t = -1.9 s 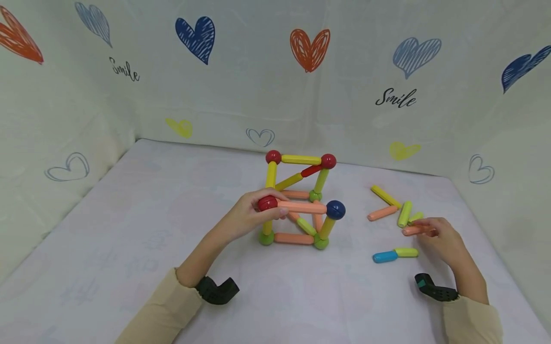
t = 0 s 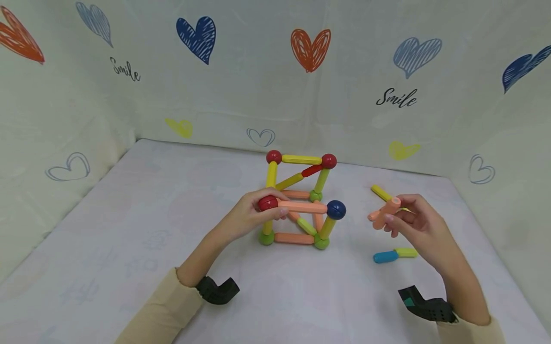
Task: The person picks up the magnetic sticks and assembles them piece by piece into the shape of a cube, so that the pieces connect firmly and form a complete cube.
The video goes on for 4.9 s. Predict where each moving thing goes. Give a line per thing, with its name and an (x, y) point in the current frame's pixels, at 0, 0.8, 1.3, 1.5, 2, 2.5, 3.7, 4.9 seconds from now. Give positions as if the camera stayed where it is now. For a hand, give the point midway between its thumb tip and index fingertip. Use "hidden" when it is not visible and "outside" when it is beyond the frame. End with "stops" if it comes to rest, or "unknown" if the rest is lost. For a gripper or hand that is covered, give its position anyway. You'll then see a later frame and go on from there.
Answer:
long orange magnetic stick: (387, 213) (306, 238) (291, 236) stops
short lime green magnetic stick: (407, 252) (407, 252) (407, 252) (407, 252) (407, 252) (407, 252) (407, 251) (390, 235)
short blue magnetic stick: (386, 257) (386, 257) (386, 257) (386, 257) (386, 257) (386, 257) (386, 257) (378, 248)
right hand: (388, 212) (305, 242) (295, 239) (295, 238) (296, 234) (301, 239) (403, 252) (383, 227)

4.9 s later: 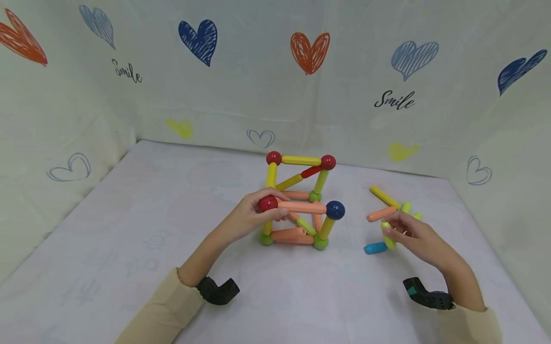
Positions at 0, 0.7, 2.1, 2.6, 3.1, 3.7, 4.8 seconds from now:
short lime green magnetic stick: (388, 235) (327, 230) (320, 229) (316, 234) (316, 228) stops
right hand: (381, 227) (335, 233) (319, 230) (314, 238) (307, 237) (305, 239) (304, 243)

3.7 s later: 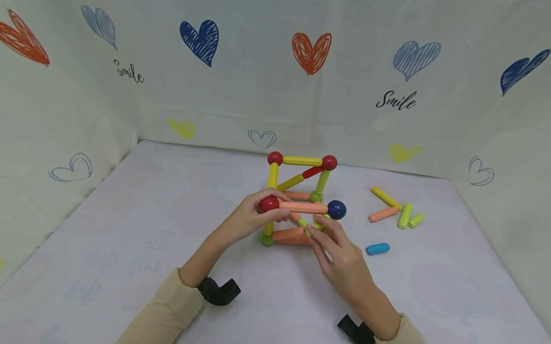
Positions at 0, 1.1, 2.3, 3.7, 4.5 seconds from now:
long orange magnetic stick: (288, 234) (288, 234) (289, 229) (288, 230) (272, 223)
short lime green magnetic stick: (315, 227) (317, 225) (317, 221) (317, 224) (290, 232)
left hand: (286, 208) (285, 209) (287, 209) (270, 227) (255, 228)
right hand: (306, 240) (305, 243) (299, 228) (323, 237) (322, 248)

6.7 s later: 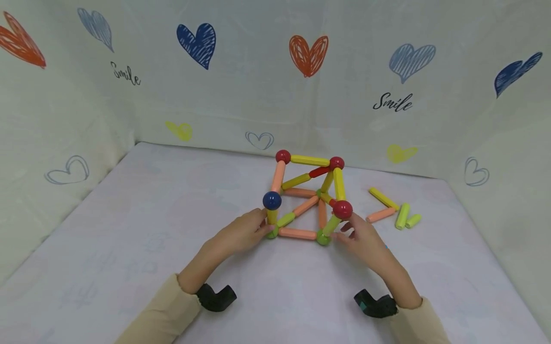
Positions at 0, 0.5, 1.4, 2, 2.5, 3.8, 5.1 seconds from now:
long lime green magnetic stick: (403, 216) (403, 216) (403, 214) (414, 193) (396, 195) (325, 183) (309, 206)
left hand: (270, 226) (269, 229) (271, 232) (271, 232) (272, 232) (277, 204) (278, 206)
right hand: (333, 226) (395, 218) (411, 229) (434, 194) (421, 193) (318, 186) (332, 190)

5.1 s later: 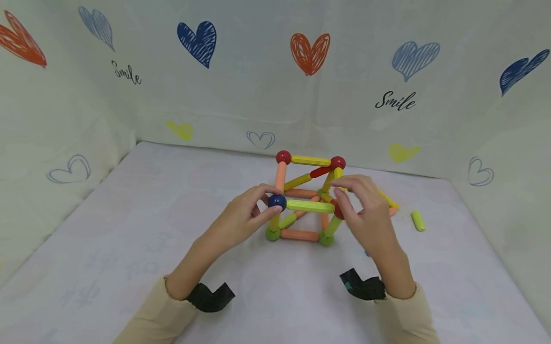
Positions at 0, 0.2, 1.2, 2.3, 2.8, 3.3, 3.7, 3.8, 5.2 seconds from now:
long orange magnetic stick: (392, 211) (392, 211) (381, 215) (352, 240) (296, 231) (295, 227) stops
right hand: (333, 190) (374, 179) (380, 223) (343, 240) (292, 232) (289, 228) (290, 227) (290, 229) (375, 250)

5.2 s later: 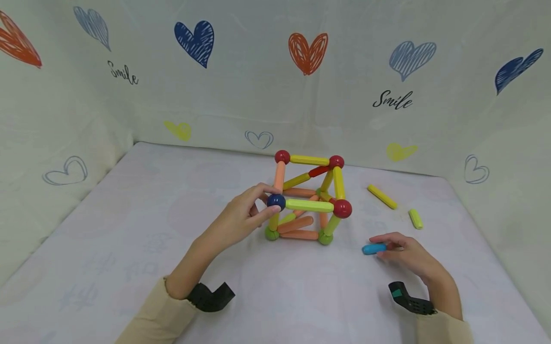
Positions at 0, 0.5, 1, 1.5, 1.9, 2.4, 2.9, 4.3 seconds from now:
short blue magnetic stick: (375, 248) (373, 243) (366, 229) (335, 231) (325, 224) (322, 225) (336, 231) (322, 219)
right hand: (373, 249) (371, 247) (366, 232) (335, 236) (323, 230) (321, 230) (336, 236) (312, 217)

